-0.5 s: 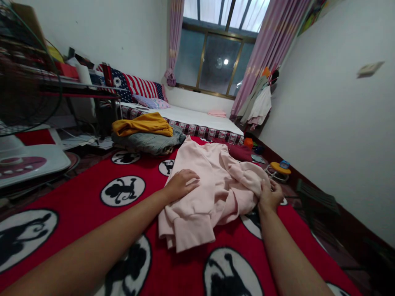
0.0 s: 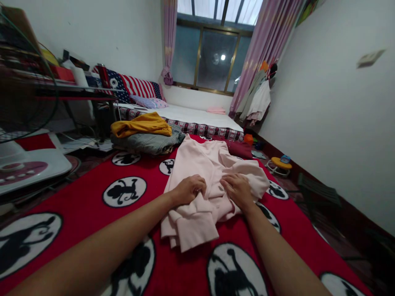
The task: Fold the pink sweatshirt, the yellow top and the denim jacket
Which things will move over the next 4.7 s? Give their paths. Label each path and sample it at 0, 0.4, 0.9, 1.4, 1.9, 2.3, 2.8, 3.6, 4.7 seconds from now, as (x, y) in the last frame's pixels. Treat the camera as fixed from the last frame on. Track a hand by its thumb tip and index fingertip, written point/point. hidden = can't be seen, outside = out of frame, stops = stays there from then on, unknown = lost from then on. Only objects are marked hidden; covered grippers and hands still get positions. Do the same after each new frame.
pink sweatshirt: (209, 183) (200, 175) (200, 176) (202, 173) (203, 196) (204, 196) (198, 192) (204, 173) hidden
left hand: (197, 194)/(203, 200) (150, 152)/(142, 156) (155, 180)/(163, 181) (168, 201)/(171, 210) (214, 200)/(220, 186) (210, 192)/(212, 182) (190, 156)/(183, 147) (190, 131)/(185, 119) (138, 211)/(167, 200)
right hand: (221, 180)/(220, 182) (226, 179)/(223, 183) (256, 194)/(242, 178) (279, 187)/(276, 181) (239, 177)/(243, 164) (263, 170)/(262, 165) (227, 166)/(241, 155) (238, 139)/(245, 129) unknown

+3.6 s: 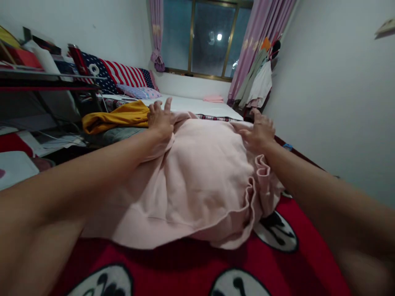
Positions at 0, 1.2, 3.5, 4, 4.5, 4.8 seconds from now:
pink sweatshirt: (201, 173) hidden (193, 216) (199, 212) (202, 201) (207, 201)
left hand: (180, 121)/(173, 105) (112, 234)/(153, 214) (149, 151)/(150, 150) (180, 157)/(177, 152) (198, 144)/(193, 129) (200, 177)/(196, 160)

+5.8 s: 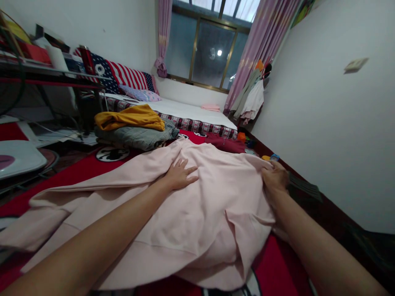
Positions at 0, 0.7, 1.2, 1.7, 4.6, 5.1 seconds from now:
pink sweatshirt: (204, 200) (192, 196) (187, 191) (187, 190) (216, 199) (216, 188)
left hand: (198, 177)/(197, 167) (194, 177)/(192, 166) (136, 178)/(149, 160) (148, 112)/(146, 113) (208, 206)/(205, 200) (223, 217)/(211, 216)

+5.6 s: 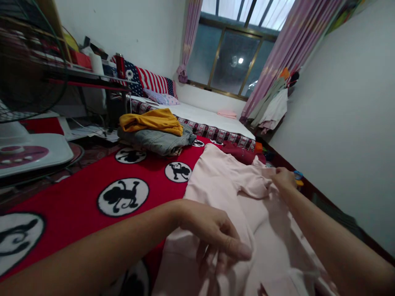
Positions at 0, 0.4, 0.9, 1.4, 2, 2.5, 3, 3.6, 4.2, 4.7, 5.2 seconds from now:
pink sweatshirt: (238, 207) (233, 206) (224, 195) (219, 189) (232, 210) (236, 219) (232, 224) (230, 220) (235, 221) (232, 220) (230, 219)
left hand: (260, 262)/(234, 269) (216, 200)/(216, 189) (215, 184)/(216, 188) (197, 175)/(205, 169) (193, 177)/(199, 171) (198, 181)/(195, 177) (190, 167)/(188, 169) (206, 182)/(205, 181) (218, 201)/(219, 185) (220, 210)/(220, 192) (196, 169)/(198, 165)
right hand: (272, 171)/(274, 168) (232, 166)/(231, 160) unknown

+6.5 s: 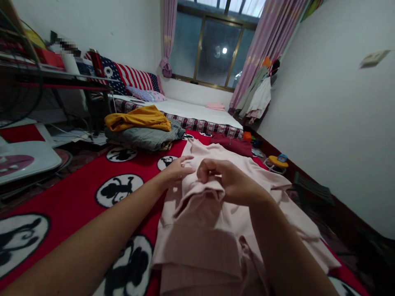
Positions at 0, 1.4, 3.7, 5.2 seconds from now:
pink sweatshirt: (222, 201) (223, 192) (220, 200) (218, 209)
right hand: (208, 192)/(208, 185) (190, 184)/(187, 182) (323, 121)/(323, 122) (284, 261)/(283, 254)

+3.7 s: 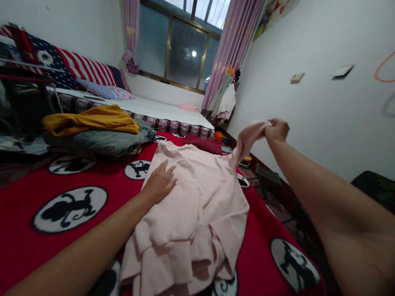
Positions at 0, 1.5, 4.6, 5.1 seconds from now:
pink sweatshirt: (194, 197) (192, 207) (172, 202) (170, 203)
left hand: (175, 178)/(176, 167) (171, 172)/(175, 164) (140, 153)/(126, 145) (127, 146)/(127, 144)
right hand: (266, 123)/(266, 123) (246, 237)/(245, 232) (181, 168)/(181, 162) (181, 169)/(180, 164)

